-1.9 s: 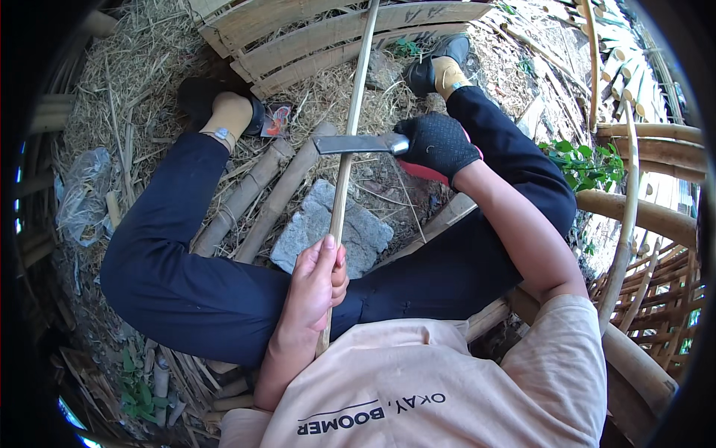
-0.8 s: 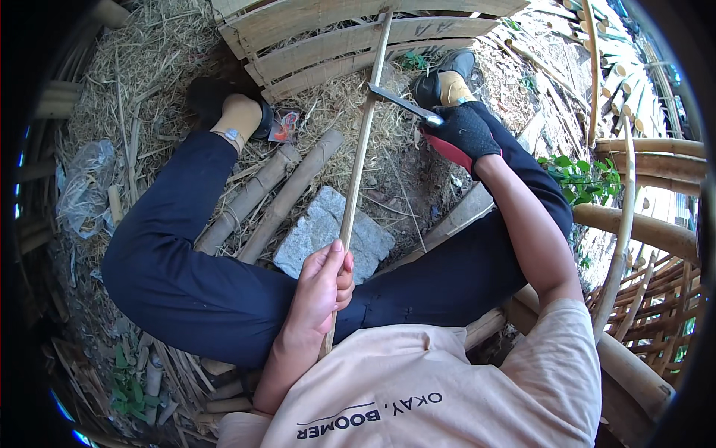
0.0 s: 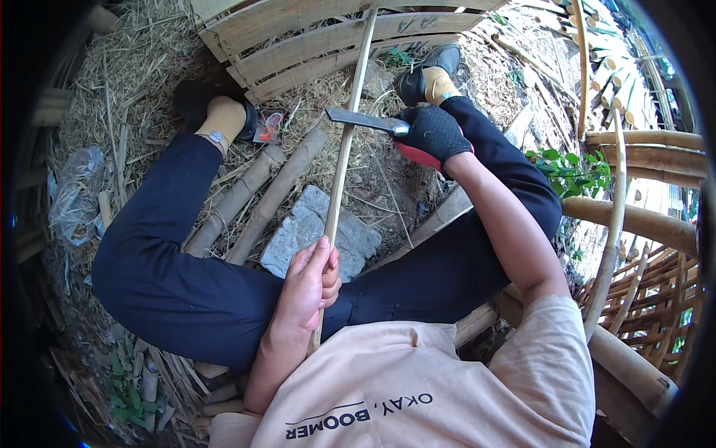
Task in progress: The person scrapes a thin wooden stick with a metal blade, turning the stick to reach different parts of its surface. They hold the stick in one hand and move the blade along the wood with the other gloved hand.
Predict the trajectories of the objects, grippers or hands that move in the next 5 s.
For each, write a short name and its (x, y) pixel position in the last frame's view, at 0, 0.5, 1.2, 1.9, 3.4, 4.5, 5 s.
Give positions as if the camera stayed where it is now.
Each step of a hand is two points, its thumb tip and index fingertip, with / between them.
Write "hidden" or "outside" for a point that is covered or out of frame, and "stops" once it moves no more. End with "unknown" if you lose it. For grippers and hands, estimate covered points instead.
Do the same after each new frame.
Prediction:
metal blade knife: (380, 123) (366, 174) (361, 143) (364, 157) (349, 198) (360, 194) (393, 129)
right hand: (398, 134)/(404, 130) (391, 170)/(394, 159) (379, 155)/(388, 146) (390, 159)/(396, 154) (375, 202)/(377, 191) (384, 190)/(388, 182) (410, 143)/(416, 139)

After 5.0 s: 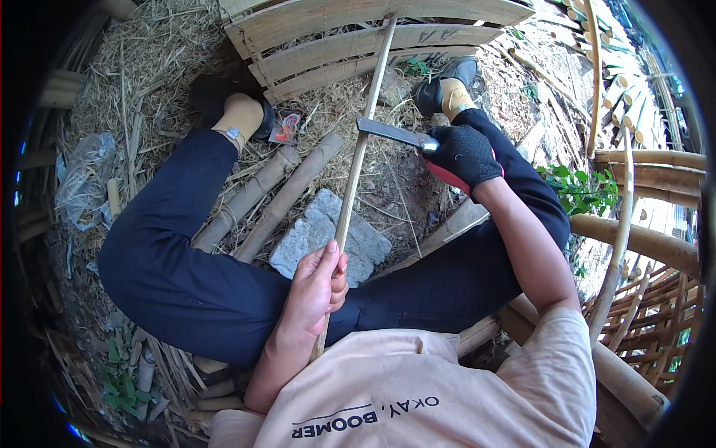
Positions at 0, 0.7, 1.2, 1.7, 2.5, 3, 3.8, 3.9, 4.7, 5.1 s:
metal blade knife: (408, 138) (392, 147) (365, 200) (367, 184) (375, 172) (380, 143) (364, 185) (359, 190) (362, 199) (417, 96)
right hand: (424, 153)/(430, 149) (414, 163)/(416, 158) (387, 207)/(392, 192) (401, 186)/(397, 179) (396, 178)/(403, 171) (403, 155)/(407, 151) (391, 187)/(393, 177) (389, 196)/(389, 188) (379, 210)/(389, 197) (422, 120)/(433, 120)

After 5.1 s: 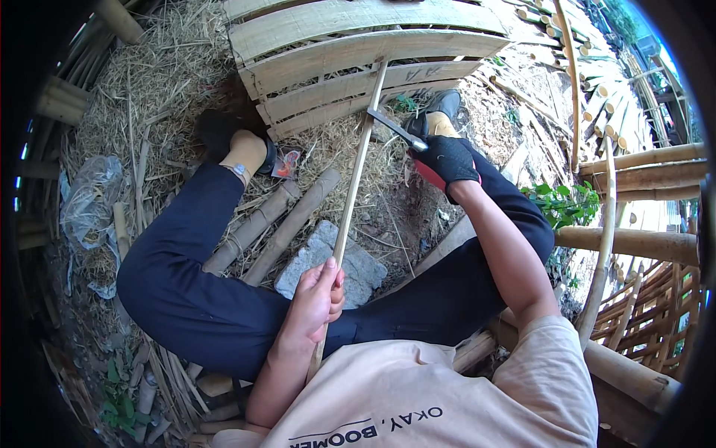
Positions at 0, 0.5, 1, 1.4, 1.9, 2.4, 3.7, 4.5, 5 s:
thin wooden stick: (350, 209) (346, 219) (339, 219) (340, 234) (336, 238) (335, 244) (338, 223) (339, 225) (347, 221)
metal blade knife: (405, 134) (358, 233) (395, 152) (361, 245) (381, 170) (345, 241) (379, 171) (362, 213) (366, 225)
right hand: (410, 156)/(420, 156) (372, 241)/(380, 230) (402, 171)/(411, 171) (376, 247)/(381, 233) (392, 184)/(398, 178) (374, 244)/(374, 235) (396, 188)/(398, 182) (387, 218)/(386, 212) (381, 228)/(384, 217)

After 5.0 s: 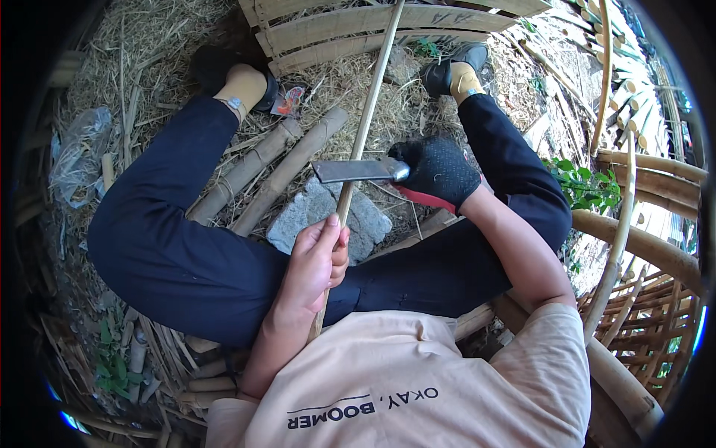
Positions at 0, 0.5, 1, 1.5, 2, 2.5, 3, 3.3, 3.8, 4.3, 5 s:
metal blade knife: (376, 170) (377, 144) (360, 187) (358, 183) (395, 133) (367, 173) (416, 101) (378, 171) (377, 160) (386, 164) (398, 136)
right hand: (393, 175)/(397, 163) (402, 159)/(404, 152) (388, 190)/(392, 180) (391, 178)/(395, 169) (409, 148)/(415, 139) (397, 174)/(393, 164) (431, 122)/(436, 118) (399, 173)/(404, 165) (403, 160)/(404, 152) (399, 172)/(405, 160) (404, 153)/(414, 144)

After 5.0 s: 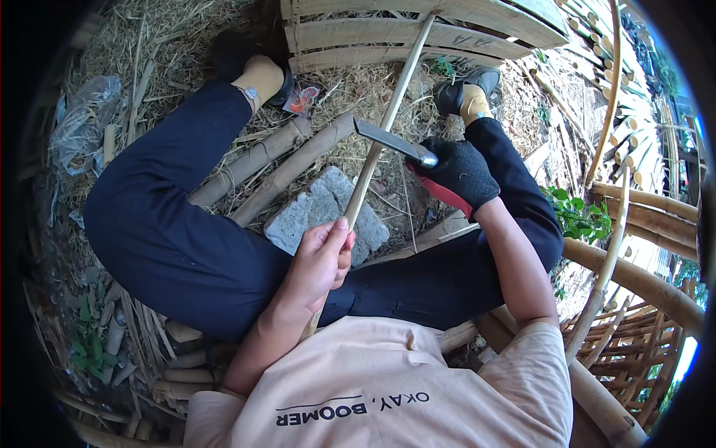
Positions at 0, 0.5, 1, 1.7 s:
metal blade knife: (407, 149) (383, 168) (381, 189) (403, 152)
right hand: (411, 166)/(420, 158) (408, 171)/(413, 164) (400, 193)/(407, 181) (418, 166)/(423, 156)

